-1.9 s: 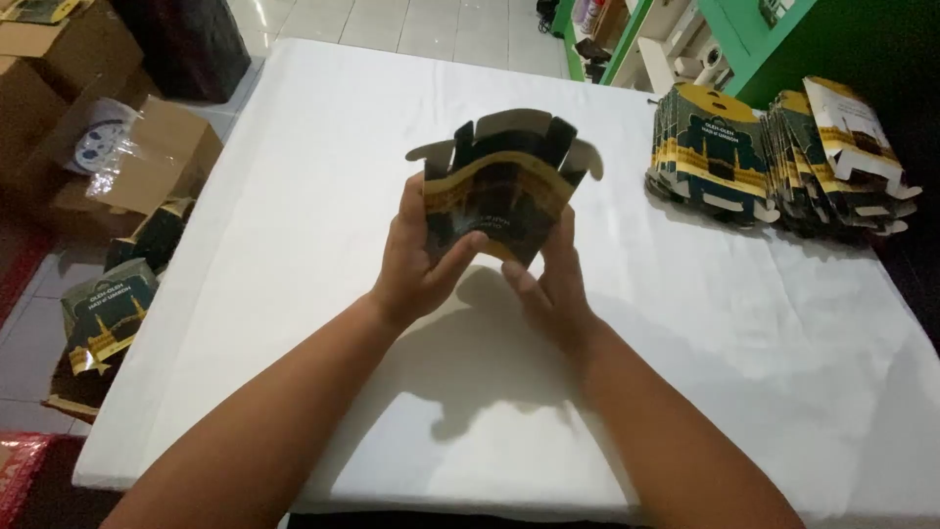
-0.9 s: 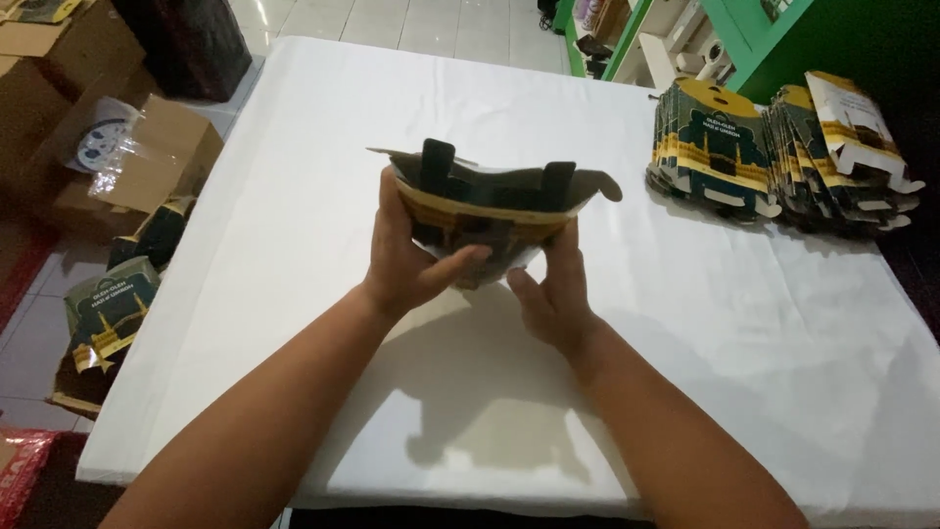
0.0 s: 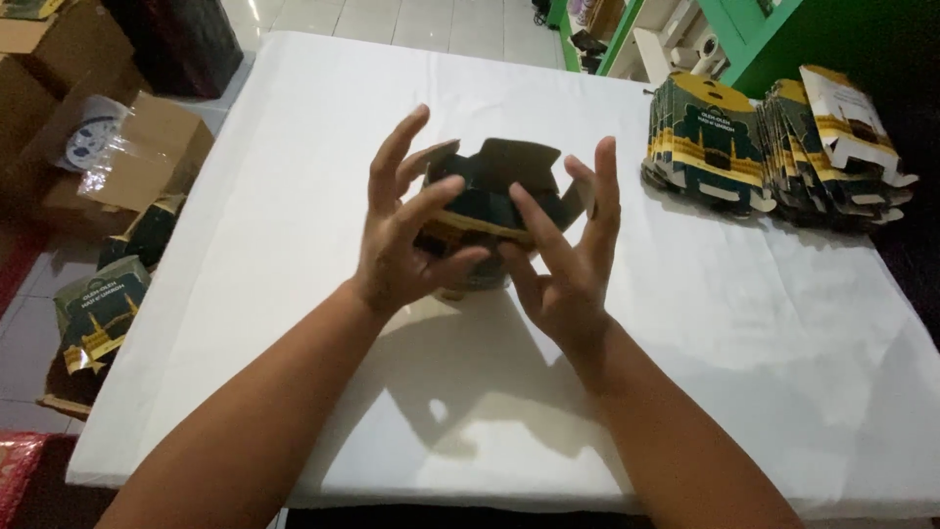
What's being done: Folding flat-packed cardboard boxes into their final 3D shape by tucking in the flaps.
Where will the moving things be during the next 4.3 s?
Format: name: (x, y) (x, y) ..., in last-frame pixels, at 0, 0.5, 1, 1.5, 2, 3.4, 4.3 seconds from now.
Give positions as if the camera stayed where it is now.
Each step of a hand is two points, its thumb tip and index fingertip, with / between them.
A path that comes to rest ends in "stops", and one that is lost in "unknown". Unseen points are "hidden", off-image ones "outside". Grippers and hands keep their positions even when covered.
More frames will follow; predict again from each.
dark green and yellow cardboard box: (488, 217) (486, 227) (491, 205) (491, 211) (493, 206) (529, 200) (500, 208)
left hand: (495, 254)/(464, 179) (457, 226)/(455, 210) (466, 210)/(482, 186) (498, 251)/(482, 204) (495, 261)/(480, 242) (510, 260)/(500, 208) (491, 242)/(495, 207)
right hand: (504, 237)/(511, 190) (529, 245)/(522, 226) (505, 266)/(539, 236) (509, 259)/(538, 231) (491, 258)/(501, 244) (534, 230)/(543, 197) (508, 247)/(525, 239)

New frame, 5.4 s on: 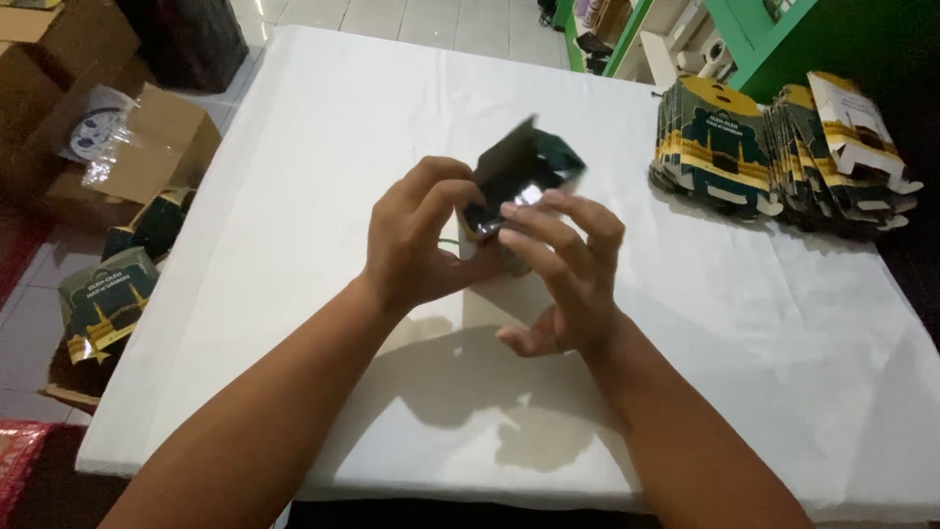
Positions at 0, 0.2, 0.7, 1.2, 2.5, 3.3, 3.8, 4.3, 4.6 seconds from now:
dark green and yellow cardboard box: (517, 191) (519, 197) (521, 202) (531, 212) (525, 215) (510, 209) (497, 202) (503, 189) (500, 195)
left hand: (510, 232)/(483, 201) (498, 224)/(483, 203) (488, 218)/(491, 203) (500, 238)/(494, 218) (495, 232)/(507, 203) (506, 237)/(517, 215) (507, 219)/(496, 213) (481, 203)/(474, 174) (483, 196)/(461, 148)
right hand: (489, 339)/(498, 240) (555, 301)/(585, 228) (569, 224)/(575, 203) (516, 226)/(533, 241) (566, 235)/(538, 208) (528, 223)/(537, 206) (508, 237)/(532, 195) (536, 210)/(553, 187) (514, 236)/(559, 185)

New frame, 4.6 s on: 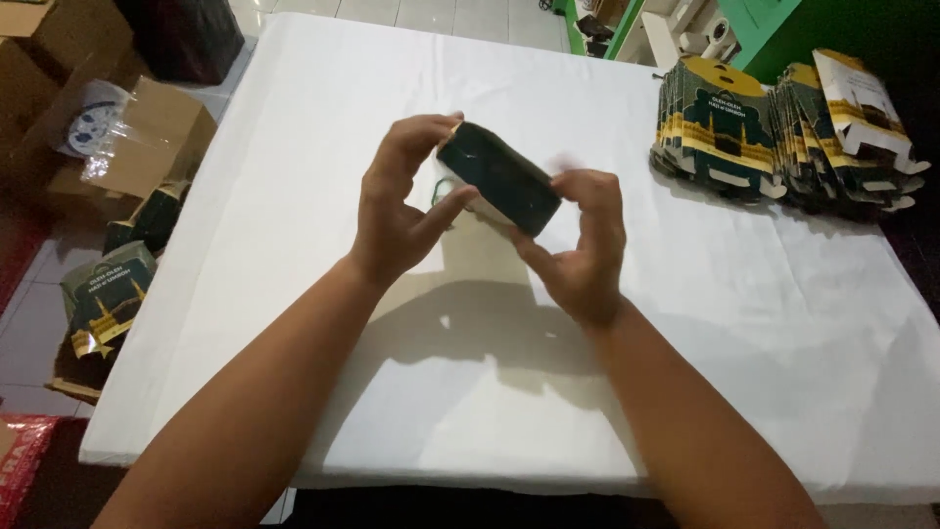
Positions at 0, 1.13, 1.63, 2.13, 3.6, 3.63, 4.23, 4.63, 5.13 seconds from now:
dark green and yellow cardboard box: (495, 181) (511, 190) (529, 207) (523, 203) (514, 208) (514, 208) (514, 132) (510, 162) (500, 181)
left hand: (479, 183)/(455, 133) (523, 251)/(511, 187) (513, 274)/(534, 235) (513, 261)/(510, 208) (518, 241)/(494, 178) (518, 242)/(494, 178) (479, 166)/(424, 132) (491, 193)/(413, 93) (525, 250)/(462, 114)
right hand: (511, 223)/(555, 170) (531, 239)/(530, 181) (572, 213)/(577, 184) (531, 223)/(561, 158) (516, 235)/(548, 188) (517, 236)/(547, 189) (525, 185)/(557, 149) (555, 188)/(592, 168) (541, 225)/(553, 143)

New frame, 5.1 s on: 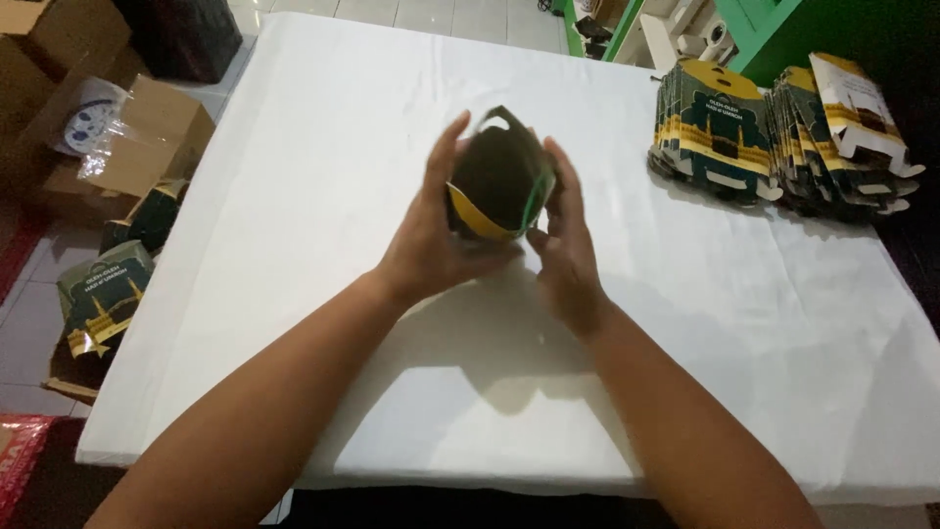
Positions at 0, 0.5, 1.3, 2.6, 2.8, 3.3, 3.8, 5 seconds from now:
dark green and yellow cardboard box: (498, 182) (492, 183) (486, 197) (488, 203) (487, 204) (484, 202) (450, 192) hidden
left hand: (523, 251)/(460, 116) (505, 230)/(453, 115) (465, 190)/(447, 109) (476, 192)/(456, 198) (481, 201)/(474, 195) (477, 195)/(473, 181) (422, 246)/(400, 190) (494, 215)/(487, 179)
right hand: (539, 226)/(551, 144) (584, 184)/(579, 179) (542, 204)/(541, 177) (520, 207)/(532, 200) (509, 203)/(500, 179) (524, 204)/(528, 171) (486, 252)/(477, 226) (570, 165)/(592, 155)

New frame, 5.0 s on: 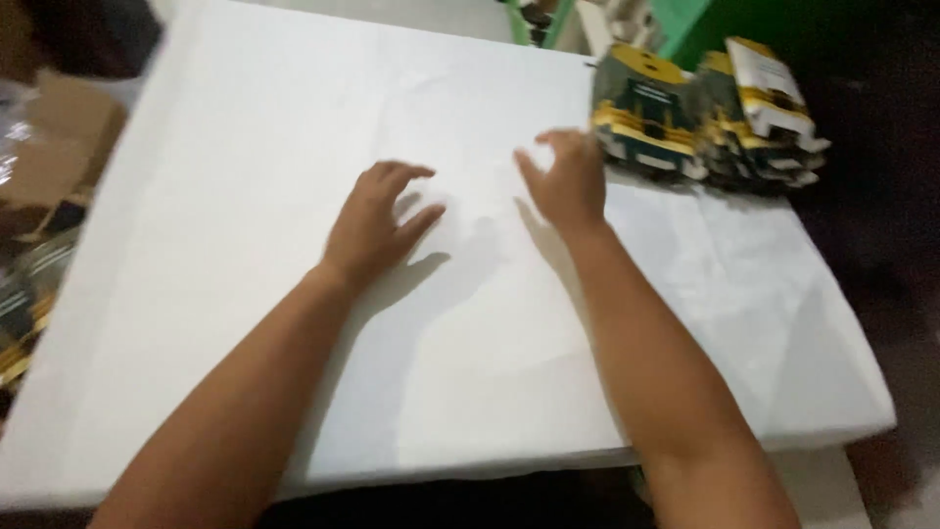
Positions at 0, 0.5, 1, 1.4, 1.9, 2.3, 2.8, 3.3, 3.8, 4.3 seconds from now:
dark green and yellow cardboard box: (648, 110) (673, 102) (498, 70) (386, 174) (437, 178) (425, 173) (417, 203) (411, 206) (407, 198) (408, 206)
left hand: (440, 208)/(431, 172) (438, 224)/(437, 193) (350, 138)/(419, 169) (375, 153)/(387, 146) (435, 240)/(407, 150) (459, 232)/(409, 117) (432, 233)/(429, 189) (408, 197)/(412, 184) (436, 236)/(440, 179) (456, 263)/(453, 183)
right hand: (516, 154)/(537, 143) (648, 108)/(676, 90) (580, 106)/(565, 89) (497, 168)/(521, 120) (485, 236)/(509, 140) (465, 221)/(554, 150) (453, 223)/(463, 194) (474, 205)/(475, 199) (446, 260)/(462, 234) (454, 257)/(465, 220)

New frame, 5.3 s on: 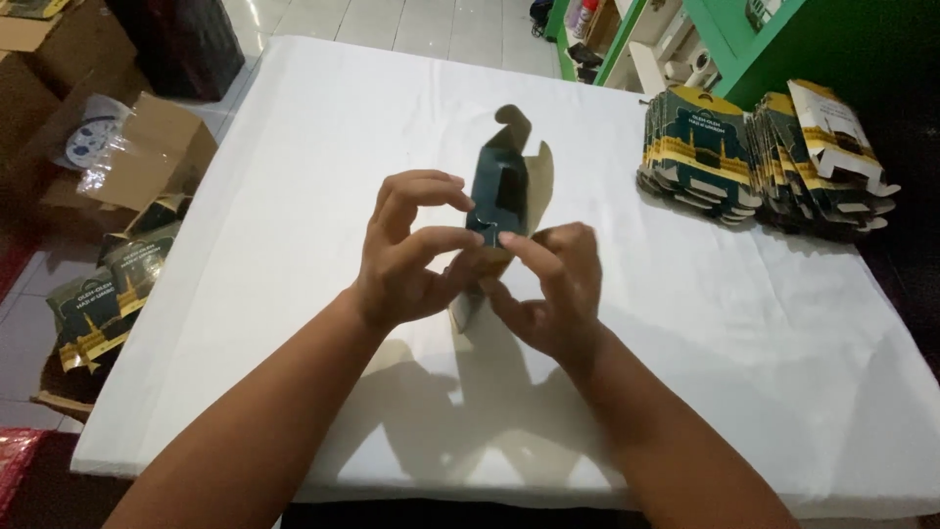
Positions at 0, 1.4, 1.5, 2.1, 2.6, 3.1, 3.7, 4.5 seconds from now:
dark green and yellow cardboard box: (501, 220) (514, 210) (513, 210) (509, 205) (521, 206) (526, 224) (522, 225) (502, 217)
left hand: (489, 246)/(480, 243) (509, 267)/(494, 218) (509, 269)/(498, 222) (523, 275)/(513, 219) (477, 225)/(492, 207) (482, 237)/(515, 211) (484, 255)/(474, 232) (502, 248)/(515, 218)
right hand: (482, 277)/(501, 251) (517, 266)/(544, 253) (515, 264)/(551, 244) (513, 341)/(518, 222) (563, 238)/(571, 199) (515, 235)/(521, 238) (518, 238)/(529, 255) (523, 229)/(524, 212)

